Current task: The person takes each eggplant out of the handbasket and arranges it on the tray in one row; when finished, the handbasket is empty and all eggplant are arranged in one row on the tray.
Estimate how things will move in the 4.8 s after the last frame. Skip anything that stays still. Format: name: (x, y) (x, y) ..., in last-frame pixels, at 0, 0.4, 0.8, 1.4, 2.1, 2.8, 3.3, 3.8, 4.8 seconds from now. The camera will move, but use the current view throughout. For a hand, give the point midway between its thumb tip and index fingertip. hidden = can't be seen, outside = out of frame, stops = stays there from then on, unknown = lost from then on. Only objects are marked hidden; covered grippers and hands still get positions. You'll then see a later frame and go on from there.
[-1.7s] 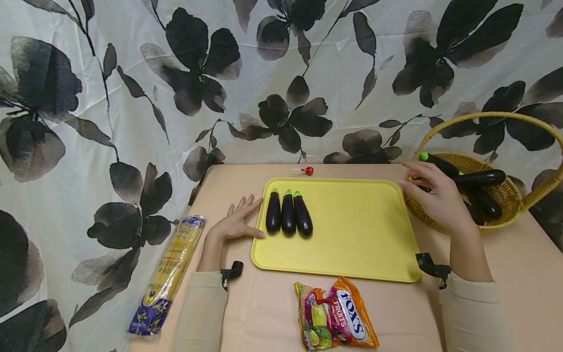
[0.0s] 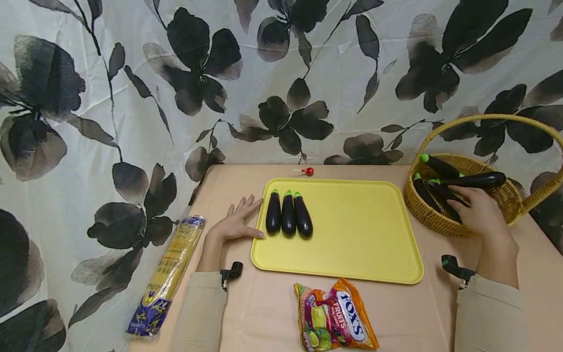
long slender purple eggplant: (450, 198) (449, 199) (446, 199) (445, 199) (448, 200) (457, 183) (449, 189) (427, 191) (357, 199)
right hand: (450, 191) (452, 195) (451, 199) (450, 199) (455, 195) (458, 179) (453, 180) (430, 183) (355, 191)

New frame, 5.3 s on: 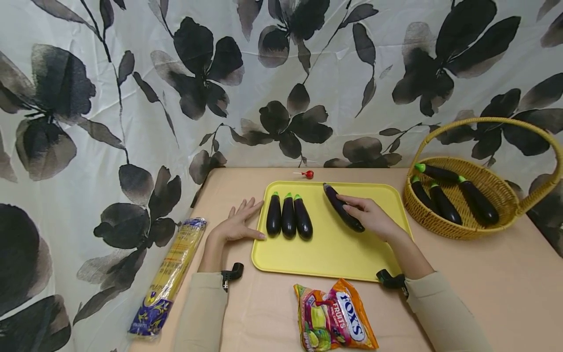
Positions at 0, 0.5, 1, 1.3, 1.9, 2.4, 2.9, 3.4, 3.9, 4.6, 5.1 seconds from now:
long slender purple eggplant: (343, 208) (337, 220) (334, 224) (330, 223) (320, 223) stops
right hand: (340, 201) (330, 215) (327, 220) (324, 222) (316, 220) (317, 219) (342, 198) (368, 187) (405, 177) (437, 180) (442, 190)

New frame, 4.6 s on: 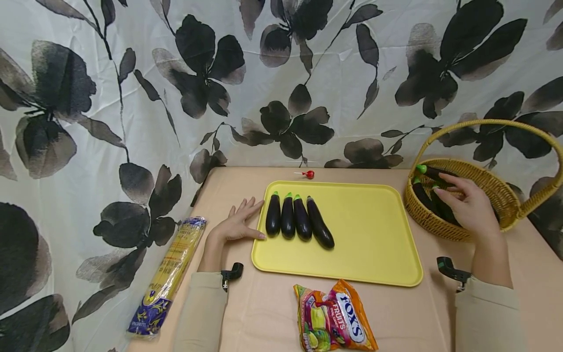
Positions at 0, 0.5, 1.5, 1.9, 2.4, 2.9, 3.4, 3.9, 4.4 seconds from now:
dark eggplant with green cap: (442, 205) (442, 205) (441, 202) (438, 202) (443, 199) (452, 191) (450, 184) (438, 185) (408, 186)
right hand: (439, 182) (443, 192) (444, 201) (441, 202) (445, 197) (452, 185) (453, 181) (444, 185) (411, 186)

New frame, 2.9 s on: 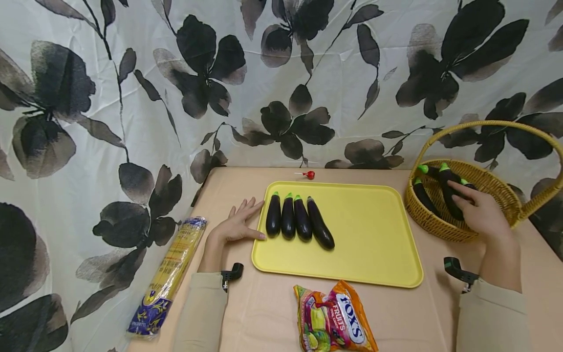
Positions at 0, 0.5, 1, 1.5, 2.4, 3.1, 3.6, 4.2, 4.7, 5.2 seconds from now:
dark eggplant with green cap: (453, 193) (451, 185) (438, 187) (408, 187) (359, 197) (342, 213) (338, 220) (335, 224) stops
right hand: (452, 187) (454, 182) (444, 187) (412, 187) (357, 199) (337, 215) (333, 221) (331, 223) (335, 221) (354, 201)

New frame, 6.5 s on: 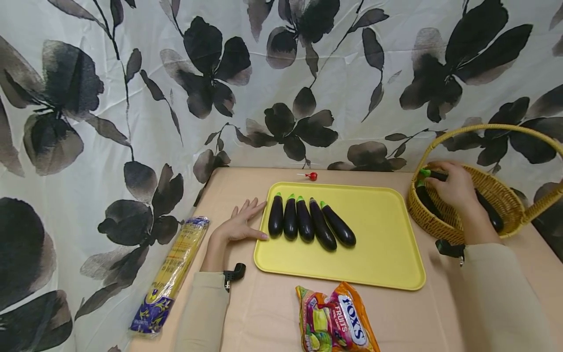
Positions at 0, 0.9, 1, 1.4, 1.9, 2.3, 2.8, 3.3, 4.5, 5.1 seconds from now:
dark eggplant with green cap: (439, 177) (439, 178) (441, 176) (447, 171) (446, 179) (435, 191) (420, 192) (388, 207) (364, 213) (362, 214)
right hand: (430, 170) (430, 175) (432, 173) (437, 162) (440, 160) (431, 168) (417, 173) (383, 185) (360, 196) (355, 202)

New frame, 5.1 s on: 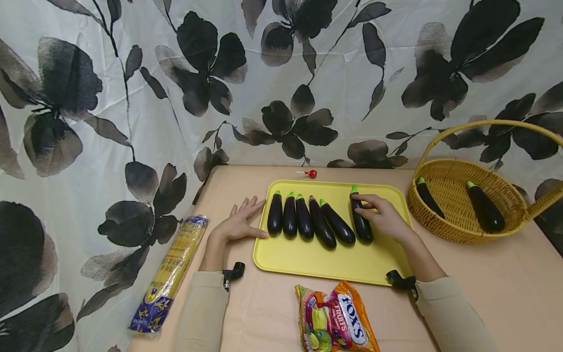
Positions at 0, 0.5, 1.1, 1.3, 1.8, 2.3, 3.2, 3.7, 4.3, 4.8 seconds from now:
dark eggplant with green cap: (361, 216) (358, 220) (355, 221) (354, 221) (348, 222) stops
right hand: (354, 203) (350, 211) (347, 214) (347, 216) (347, 216) (345, 219) (347, 216) (378, 193) (425, 182) (436, 188)

